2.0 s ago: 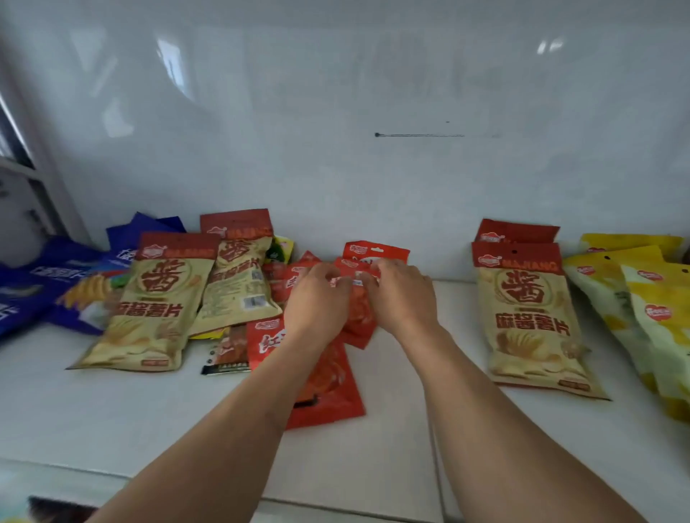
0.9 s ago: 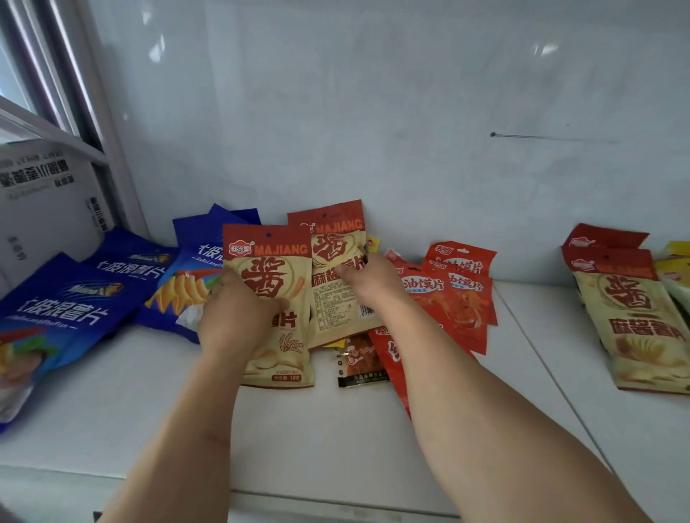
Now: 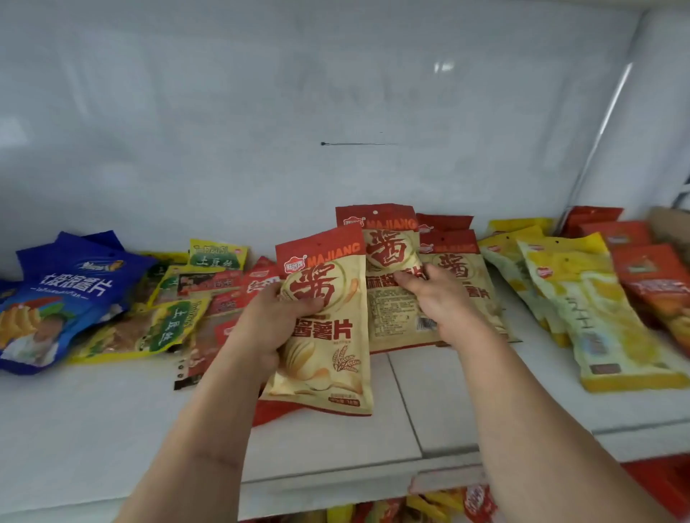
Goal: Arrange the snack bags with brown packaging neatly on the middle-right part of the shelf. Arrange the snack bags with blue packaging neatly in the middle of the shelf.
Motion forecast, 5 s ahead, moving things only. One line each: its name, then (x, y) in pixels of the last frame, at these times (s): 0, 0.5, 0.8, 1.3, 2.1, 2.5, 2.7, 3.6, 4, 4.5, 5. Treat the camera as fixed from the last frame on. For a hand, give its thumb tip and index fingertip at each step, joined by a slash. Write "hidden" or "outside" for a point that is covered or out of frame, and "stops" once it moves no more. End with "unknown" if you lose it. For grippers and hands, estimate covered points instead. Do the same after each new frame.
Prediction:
brown potato chip bag: (322, 321) (450, 351) (471, 342) (474, 334) (474, 331) (487, 324) (493, 332) stops
brown potato chip bag: (390, 278) (471, 299) (471, 288) (467, 255) stops
blue wavy chip bag: (59, 305) (59, 305) (59, 305) (59, 305) (59, 305) (59, 305) (59, 305) (59, 305) (80, 303) (96, 307) (102, 306)
blue wavy chip bag: (43, 254) (43, 254) (43, 254) (43, 254) (43, 254) (43, 254) (43, 254) (43, 254) (43, 254) (127, 239) (153, 241)
left hand: (329, 307)/(315, 293) (460, 332)/(427, 317) (475, 321)/(440, 305) (486, 317)/(444, 296) (468, 305)/(414, 296) (389, 319)/(368, 309) (338, 320)/(324, 318) (112, 296)/(106, 294) (41, 284)/outside (60, 286)/(23, 291) (71, 284)/(66, 287)
right hand: (391, 270)/(394, 271) (493, 289)/(495, 299) (513, 273)/(501, 291) (497, 281)/(495, 287) (493, 273)/(516, 259) (428, 285)/(432, 272) (378, 293)/(385, 286) (163, 281)/(187, 271) (79, 261)/(133, 276) (86, 260)/(96, 278) (101, 246)/(105, 273)

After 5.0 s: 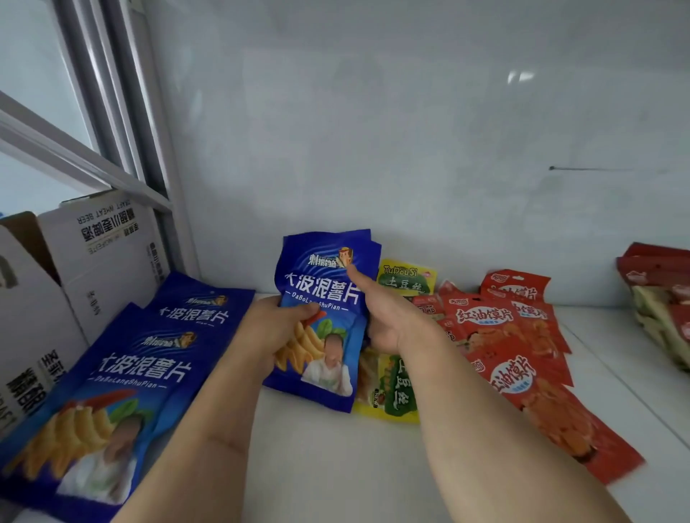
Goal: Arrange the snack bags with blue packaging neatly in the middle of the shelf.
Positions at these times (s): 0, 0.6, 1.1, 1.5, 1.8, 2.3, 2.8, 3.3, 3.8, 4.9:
blue wavy chip bag: (319, 324) (320, 305) (432, 305) (498, 311) (497, 319) (516, 320) (582, 365) (569, 361) (561, 361) (566, 329)
blue wavy chip bag: (347, 259) (389, 279) (537, 277) (585, 313) (548, 309) (547, 297) (568, 291) (547, 273) stops
left hand: (318, 303)/(308, 306) (322, 297)/(313, 301) (430, 303)/(430, 309) (500, 306)/(495, 316) (501, 310)/(494, 317) (525, 307)/(515, 313) (592, 353)/(579, 354) (596, 343)/(570, 343) (584, 333)/(533, 332) (500, 316)/(479, 317)
right hand: (343, 266)/(331, 292) (375, 284)/(376, 296) (536, 290)/(551, 315) (606, 312)/(593, 326) (568, 305)/(562, 314) (568, 298)/(564, 308) (600, 294)/(594, 302) (591, 285)/(592, 302) (571, 296)/(585, 305) (527, 297)/(515, 293)

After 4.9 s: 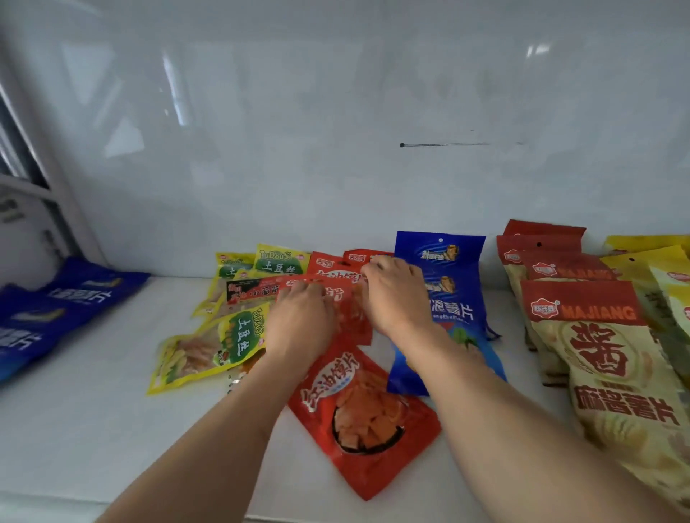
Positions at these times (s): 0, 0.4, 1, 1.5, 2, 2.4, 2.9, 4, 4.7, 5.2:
blue wavy chip bag: (22, 334) (22, 334) outside outside (17, 375) (92, 349) (234, 384) (358, 424) (446, 410) (465, 394)
blue wavy chip bag: (86, 291) (86, 291) (112, 293) (128, 273) (191, 272) (256, 252) (402, 269) (455, 353) (489, 344) (447, 284)
left hand: (326, 293)/(320, 295) (208, 292)/(206, 290) (26, 324)/(5, 314) (43, 324)/(28, 305) (75, 315)/(68, 317) (129, 291)/(133, 296) (245, 323)/(259, 316) (329, 362)/(325, 361) (411, 340)/(385, 329) (430, 333)/(403, 324)
right hand: (365, 275)/(364, 271) (255, 286)/(251, 278) (73, 290)/(91, 304) (85, 287)/(89, 293) (159, 266)/(160, 277) (235, 254)/(231, 264) (417, 251)/(419, 270) (460, 351)/(463, 351) (493, 303)/(484, 335) (462, 326)/(491, 331)

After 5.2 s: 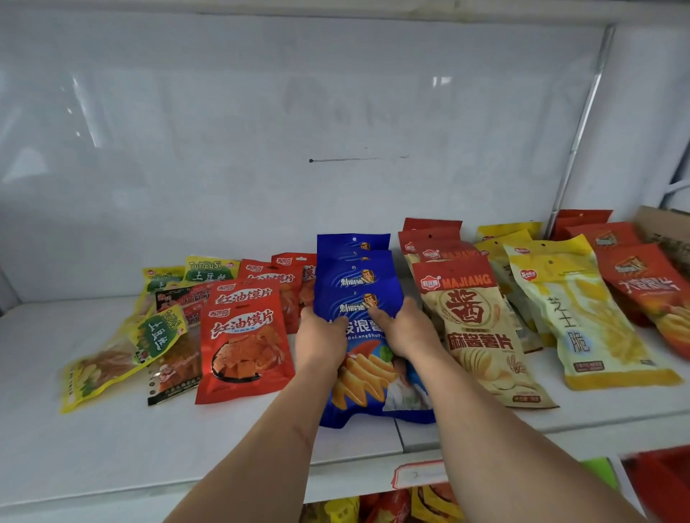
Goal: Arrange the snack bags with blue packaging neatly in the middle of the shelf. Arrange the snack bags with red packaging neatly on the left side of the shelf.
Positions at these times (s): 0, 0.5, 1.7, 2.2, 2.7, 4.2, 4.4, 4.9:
red snack bag: (298, 267) (298, 267) (296, 274) (248, 279) (236, 285) (262, 273) (257, 275) (254, 290)
red snack bag: (272, 280) (272, 280) (272, 280) (217, 292) (193, 300) (215, 290) (211, 286) (197, 272)
red snack bag: (244, 294) (244, 294) (217, 292) (169, 295) (148, 302) (149, 326) stops
red snack bag: (245, 350) (245, 350) (198, 344) (118, 342) (51, 354) stops
transparent snack packet with red top: (178, 364) (178, 364) (178, 364) (77, 304) (8, 353) stops
yellow and green snack packet: (126, 358) (126, 358) (126, 358) (21, 372) outside stops
left hand: (345, 313)/(323, 310) (348, 304)/(324, 303) (247, 312)/(242, 294) (196, 319)/(194, 296) (177, 309)/(171, 298) (198, 295)/(192, 287) (193, 292)/(187, 284) (185, 283)/(188, 274)
right hand: (370, 305)/(395, 308) (375, 300)/(404, 297) (257, 276)/(294, 283) (232, 273)/(240, 288) (226, 280)/(248, 285) (244, 263)/(248, 262) (241, 262)/(241, 266) (256, 273)/(246, 272)

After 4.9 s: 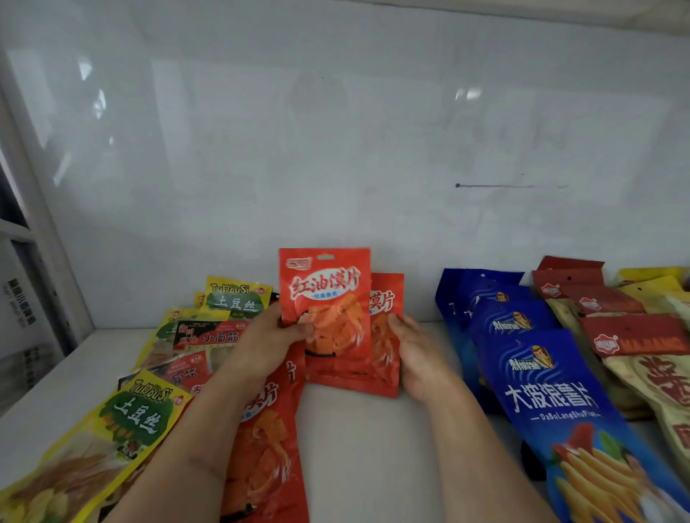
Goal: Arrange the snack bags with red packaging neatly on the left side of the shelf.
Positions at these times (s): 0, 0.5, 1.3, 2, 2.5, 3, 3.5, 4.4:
red snack bag: (375, 332) (393, 331) (390, 299) stops
red snack bag: (326, 313) (339, 308) (395, 355) (391, 355) (395, 335) stops
red snack bag: (289, 372) (289, 372) (289, 372) (289, 372) (289, 372) (279, 389) (296, 379) (417, 391)
red snack bag: (259, 458) (259, 458) (259, 458) (259, 458) (259, 458) outside (207, 516) (330, 470)
left hand: (313, 327)/(315, 314) (325, 324)/(331, 310) (381, 353)/(360, 352) (378, 349)/(350, 340) (302, 357)/(286, 346) (247, 451)/(185, 422) (234, 456)/(177, 436) (323, 424)/(302, 399)
right hand: (387, 315)/(373, 313) (408, 313)/(397, 319) (419, 299)/(405, 318) (407, 306)/(422, 306) (347, 357)/(349, 357) (300, 383)/(307, 407) (298, 390)/(277, 405) (420, 355)/(430, 368)

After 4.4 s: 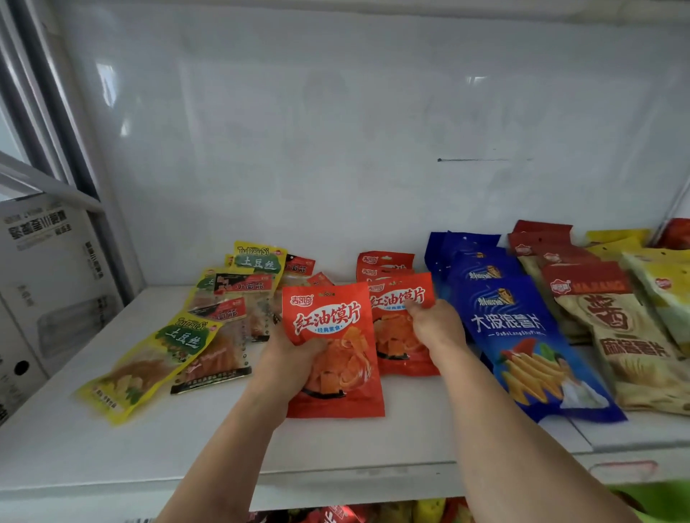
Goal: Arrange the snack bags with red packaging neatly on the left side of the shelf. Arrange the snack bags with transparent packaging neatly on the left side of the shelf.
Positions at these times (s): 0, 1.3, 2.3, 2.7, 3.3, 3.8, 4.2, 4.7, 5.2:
red snack bag: (403, 324) (403, 297) stops
red snack bag: (332, 349) (405, 354) (408, 359) stops
transparent snack packet with red top: (307, 283) (307, 283) (298, 298) (292, 294) (275, 299) (271, 288) (258, 282) (241, 292) (232, 284)
transparent snack packet with red top: (296, 269) (296, 269) (296, 269) (296, 269) (296, 269) (293, 273) (290, 277) (286, 282) (291, 275)
transparent snack packet with red top: (213, 350) (213, 350) (213, 350) (199, 346) (174, 344) stops
transparent snack packet with red top: (245, 300) (245, 300) (245, 298) (227, 297) (179, 288) (122, 252) stops
yellow and green snack packet: (151, 364) (151, 364) (151, 364) (119, 347) (82, 331) stops
left hand: (328, 334)/(312, 320) (400, 336)/(363, 325) (261, 296)/(250, 277) (256, 301)/(246, 281) (219, 295)/(223, 277) (260, 287)/(238, 265) (249, 283)/(246, 272) (229, 290)/(241, 287) (223, 279)/(232, 276)
right hand: (405, 295)/(414, 307) (412, 307)/(434, 304) (297, 293)/(317, 282) (293, 301)/(295, 296) (282, 294)/(310, 286) (292, 279)/(318, 266) (282, 266)/(278, 262) (280, 264)/(279, 279) (294, 264)/(286, 269)

